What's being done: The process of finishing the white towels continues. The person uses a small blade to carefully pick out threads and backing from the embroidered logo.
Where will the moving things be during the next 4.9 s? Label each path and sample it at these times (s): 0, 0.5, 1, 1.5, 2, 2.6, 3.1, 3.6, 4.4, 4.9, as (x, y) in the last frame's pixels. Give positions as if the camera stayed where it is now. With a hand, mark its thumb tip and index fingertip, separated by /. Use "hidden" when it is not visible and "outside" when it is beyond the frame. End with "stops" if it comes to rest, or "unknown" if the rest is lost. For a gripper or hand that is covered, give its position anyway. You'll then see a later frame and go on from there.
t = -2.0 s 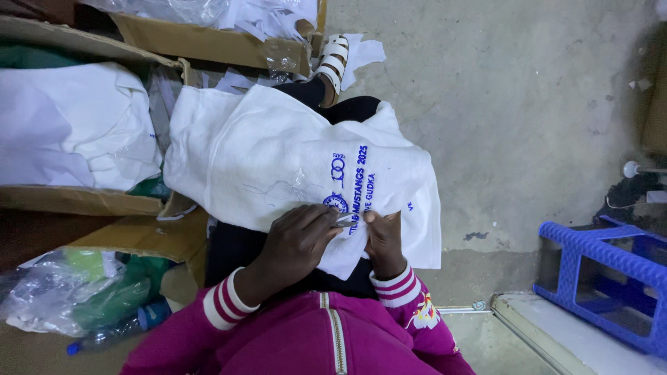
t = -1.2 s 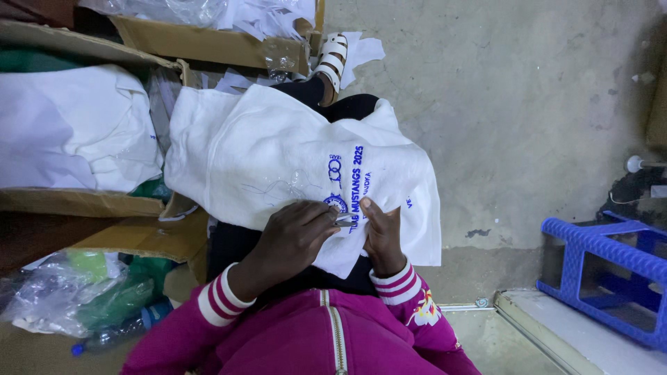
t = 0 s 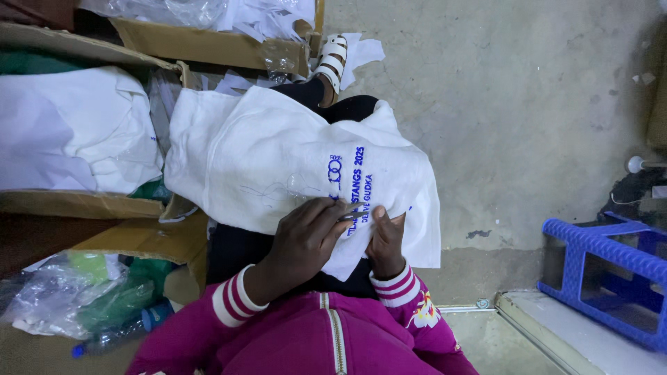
white towel embroidered Deeve Gudka: (307, 167) (308, 167) (307, 168) (308, 168) (310, 164) (302, 162) (325, 162) (334, 168) (338, 166) (330, 161)
white towel embroidered Jeff Kinge: (109, 125) (109, 125) (109, 125) (109, 125) (109, 125) (109, 125) (109, 125) (109, 125) (108, 121) (64, 112)
small metal thread snips: (351, 215) (354, 214) (353, 211) (348, 202) (347, 215) hidden hidden hidden (119, 141) (70, 134)
left hand: (354, 226)/(351, 213) (353, 224)/(353, 209) (353, 220)/(354, 215) (351, 214)/(353, 210) (347, 230)/(346, 217) (238, 162)/(241, 125) (200, 145)/(210, 126) (153, 151)/(156, 163) (121, 137)/(124, 128) (65, 129)/(71, 119)
right hand: (378, 203)/(391, 174) (378, 204)/(385, 172) (379, 208)/(386, 172) (381, 204)/(387, 170) (363, 194)/(379, 181) (400, 211)/(393, 198) (446, 183)/(458, 212) (365, 187)/(360, 192) (293, 183)/(299, 197) (280, 179)/(287, 198)

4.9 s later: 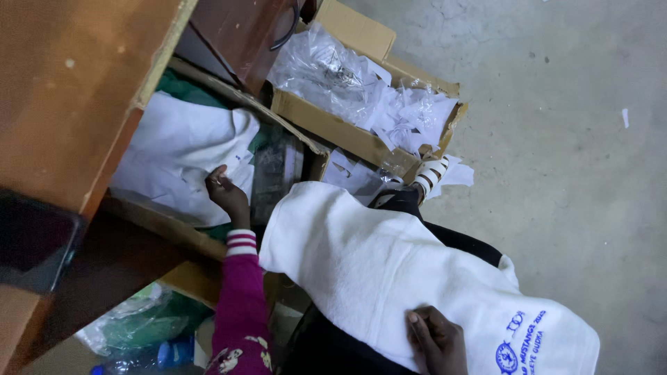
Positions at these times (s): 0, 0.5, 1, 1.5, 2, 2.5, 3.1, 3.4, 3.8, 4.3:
white towel embroidered Deeve Gudka: (422, 281) (505, 324) stops
white towel embroidered Jeff Kinge: (203, 146) (414, 278) (418, 282) (420, 274) (423, 274) (402, 259) (399, 263) (405, 268) (417, 281) (413, 276)
small metal thread snips: (218, 182) outside hidden hidden hidden hidden (485, 342) (445, 283) hidden hidden
clear plastic film piece: hidden outside (513, 364) (520, 345) (456, 245) (461, 241) (468, 236) (466, 219) stops
left hand: (217, 178)/(223, 169) outside (453, 339)/(456, 323) outside (451, 271)/(459, 265) (492, 336)/(492, 333) (488, 347)/(504, 310) (434, 280)/(442, 272) (450, 291)/(447, 273) (474, 362)/(471, 360)
right hand: (414, 319)/(411, 338) (453, 339)/(450, 312) outside/(518, 362) (488, 360)/(507, 348) (600, 370)/(515, 333) (559, 355)/(499, 317) (491, 338)/(479, 323) (511, 345)/(492, 321) (505, 362)/(521, 330) (551, 364)/(551, 346)

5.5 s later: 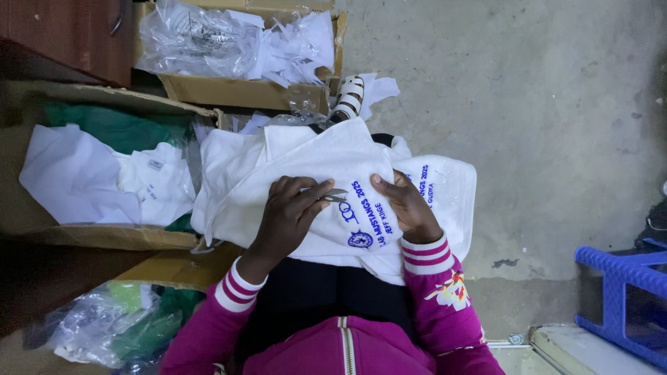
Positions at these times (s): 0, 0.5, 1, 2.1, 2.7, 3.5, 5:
small metal thread snips: (331, 195) (333, 199) (335, 196) (334, 191) (336, 189) (348, 211) (355, 211)
left hand: (328, 208)/(334, 188) (326, 210)/(336, 197) (330, 209)/(339, 189) (330, 203)/(339, 186) (331, 201)/(339, 181) (346, 224)/(349, 205) (353, 224)/(356, 205)
right hand: (365, 178)/(354, 181) (366, 178)/(356, 182) (361, 188)/(355, 185) (365, 184)/(358, 186) (365, 185)/(358, 185) (363, 192)/(364, 185) (365, 184)/(364, 180)

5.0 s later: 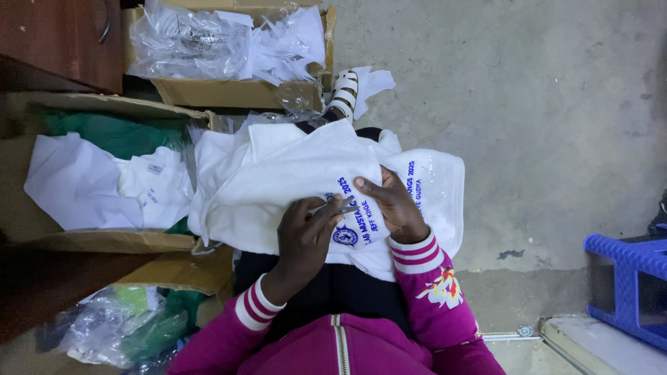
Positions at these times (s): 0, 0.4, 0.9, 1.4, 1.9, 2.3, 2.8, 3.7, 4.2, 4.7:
small metal thread snips: (343, 207) (339, 199) (347, 217) (355, 222) (362, 223) (357, 218) (334, 205) (348, 234) stops
left hand: (342, 221)/(343, 201) (334, 214)/(338, 200) (347, 231)/(346, 208) (353, 238)/(354, 217) (356, 234)/(363, 220) (349, 231)/(357, 217) (333, 218)/(333, 196) (346, 248)/(350, 228) (345, 248)/(348, 230) (348, 242)/(353, 229)
right hand: (349, 180)/(349, 175) (345, 185)/(346, 177) (375, 206)/(371, 193) (377, 202)/(374, 193) (376, 203)/(369, 193) (378, 205)/(372, 197) (349, 238)/(350, 208) (348, 211)/(358, 208) (349, 209)/(357, 207) (354, 206)/(358, 205)

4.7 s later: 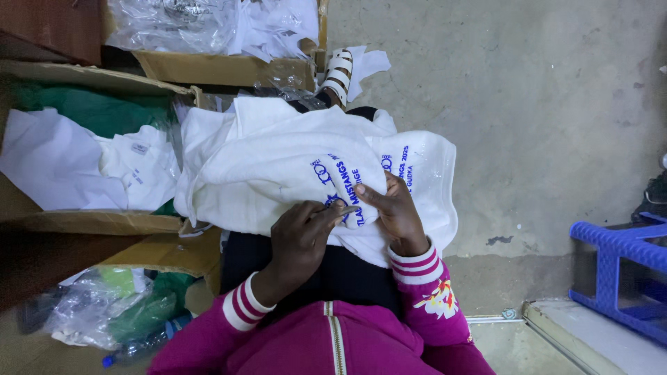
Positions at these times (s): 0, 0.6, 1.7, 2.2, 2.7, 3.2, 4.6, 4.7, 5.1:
small metal thread snips: (343, 213) (343, 211) (340, 211) (342, 210) (320, 213) (330, 228) (331, 225) stops
left hand: (340, 223)/(345, 210) (338, 223)/(341, 207) (336, 226)/(336, 210) (337, 222)/(341, 208) (321, 225)/(322, 204) (337, 243)/(334, 224) (331, 239)/(336, 225) (330, 239)/(335, 224) (337, 238)/(337, 217)
right hand: (347, 185)/(351, 184) (351, 193)/(349, 195) (355, 189)/(356, 203) (370, 182)/(352, 194) (343, 230)/(338, 204) (345, 199)/(340, 188) stops

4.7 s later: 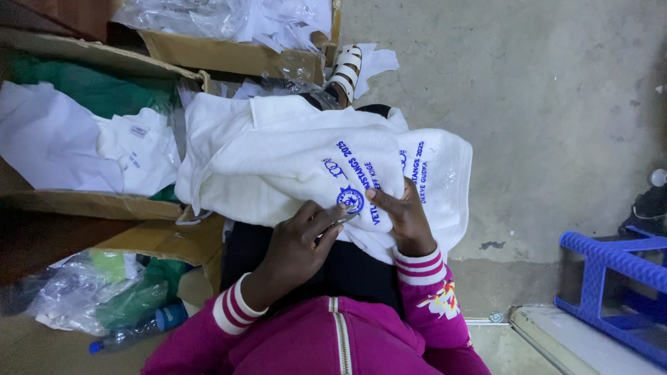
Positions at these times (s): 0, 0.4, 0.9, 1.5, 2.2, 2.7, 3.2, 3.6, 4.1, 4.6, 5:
small metal thread snips: (343, 219) (344, 217) (357, 219) (351, 218) (344, 217) (342, 216) (336, 206) (331, 198) (324, 189) (326, 205) (325, 207)
left hand: (341, 233)/(347, 218) (348, 232)/(349, 211) (360, 235)/(370, 218) (341, 226)/(350, 207) (340, 230)/(346, 212) (336, 227)/(348, 213) (337, 225)/(352, 213) (338, 222)/(351, 208) (326, 203)/(330, 180) (329, 215)/(333, 202) (325, 214)/(329, 207)

